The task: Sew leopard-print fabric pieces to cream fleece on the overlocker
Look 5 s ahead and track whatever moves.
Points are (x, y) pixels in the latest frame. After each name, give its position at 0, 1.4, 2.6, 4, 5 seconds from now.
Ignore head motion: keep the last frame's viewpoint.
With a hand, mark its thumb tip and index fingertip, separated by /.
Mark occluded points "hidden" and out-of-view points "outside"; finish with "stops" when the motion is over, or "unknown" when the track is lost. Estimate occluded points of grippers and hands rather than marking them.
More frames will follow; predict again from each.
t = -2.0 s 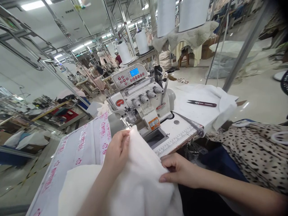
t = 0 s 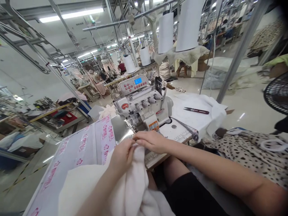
cream fleece piece with leopard-print layer: (128, 186) (137, 203) (123, 208) (129, 187) (132, 179)
left hand: (135, 145)/(137, 145) (134, 156)/(132, 155) (123, 145)/(124, 145) (133, 134)/(133, 135) (128, 129)/(127, 127)
right hand: (136, 142)/(133, 141) (146, 142)/(149, 147) (139, 186)/(141, 182) (138, 137)/(136, 131) (139, 125)/(138, 126)

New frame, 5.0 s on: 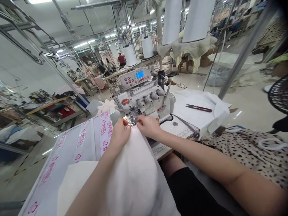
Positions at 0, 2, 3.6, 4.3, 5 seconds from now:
cream fleece piece with leopard-print layer: (131, 177) (130, 171) (125, 185) (127, 196) (135, 197)
left hand: (128, 126)/(127, 124) (117, 111)/(118, 107) unknown
right hand: (139, 123)/(138, 123) (140, 142)/(147, 143) outside outside outside

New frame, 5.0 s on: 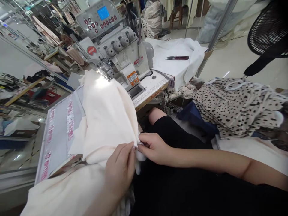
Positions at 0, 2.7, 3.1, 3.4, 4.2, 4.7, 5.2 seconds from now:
cream fleece piece with leopard-print layer: (108, 120) (108, 115) (106, 113) (109, 121) (107, 110) (102, 107) (97, 103)
left hand: (132, 150)/(135, 144) (94, 111)/(91, 104) (81, 110)/(84, 114) (82, 109)/(85, 113) (79, 98)/(81, 101) (76, 90)/(76, 91) (70, 80)/(69, 81)
right hand: (138, 146)/(147, 149) (141, 143)/(143, 142) (134, 137)/(136, 139) unknown

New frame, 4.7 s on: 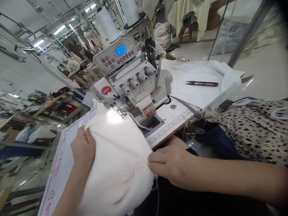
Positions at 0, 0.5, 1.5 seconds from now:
cream fleece piece with leopard-print layer: (115, 159) (109, 150) (108, 142)
left hand: (87, 130)/(88, 127) (83, 118)/(82, 117) (98, 162)/(82, 151)
right hand: (160, 168)/(159, 175) (149, 142)/(146, 149) (133, 157)/(141, 160)

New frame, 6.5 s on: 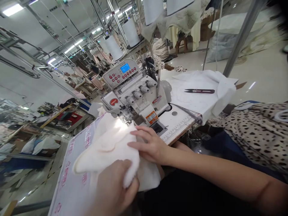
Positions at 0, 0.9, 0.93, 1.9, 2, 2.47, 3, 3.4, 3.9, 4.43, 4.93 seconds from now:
cream fleece piece with leopard-print layer: (115, 153) (124, 151) (124, 151) (122, 150) (122, 150) (121, 152) (121, 159) (127, 163) (126, 161) (125, 159) (121, 157)
left hand: (128, 173)/(128, 164) (133, 140)/(136, 135) (133, 140)/(136, 135) (133, 135)/(134, 129) (133, 137)/(135, 129) (101, 167)/(95, 157) unknown
right hand: (140, 149)/(133, 145) (140, 143)/(147, 146) (139, 143)/(146, 145) (138, 137)/(140, 139) (139, 139)/(141, 141) (149, 153)/(146, 140) (148, 154)/(148, 162) (147, 157)/(155, 160) (151, 157)/(152, 166) (142, 146)/(155, 149) (135, 153)/(141, 155)

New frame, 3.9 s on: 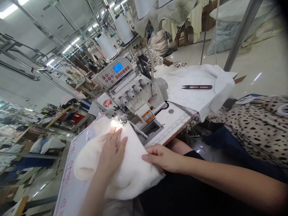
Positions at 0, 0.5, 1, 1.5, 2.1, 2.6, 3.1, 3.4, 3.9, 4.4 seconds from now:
cream fleece piece with leopard-print layer: (121, 161) (121, 159) (118, 156) (120, 153) (114, 166) (123, 162) (114, 169) (118, 175) (119, 175) (118, 181)
left hand: (124, 138)/(121, 129) (120, 129)/(120, 125) (114, 123)/(115, 125) (111, 151)/(100, 143) (76, 139)/(70, 130) (116, 170)/(115, 162) (63, 173)/(58, 171) (135, 187)/(134, 170) outside outside
right hand: (143, 157)/(146, 165) (137, 146)/(149, 148) (131, 153)/(136, 154) (144, 161)/(142, 164) (145, 171)/(142, 165) (148, 199)/(143, 189) (153, 198)/(159, 200) outside outside/(178, 214) outside

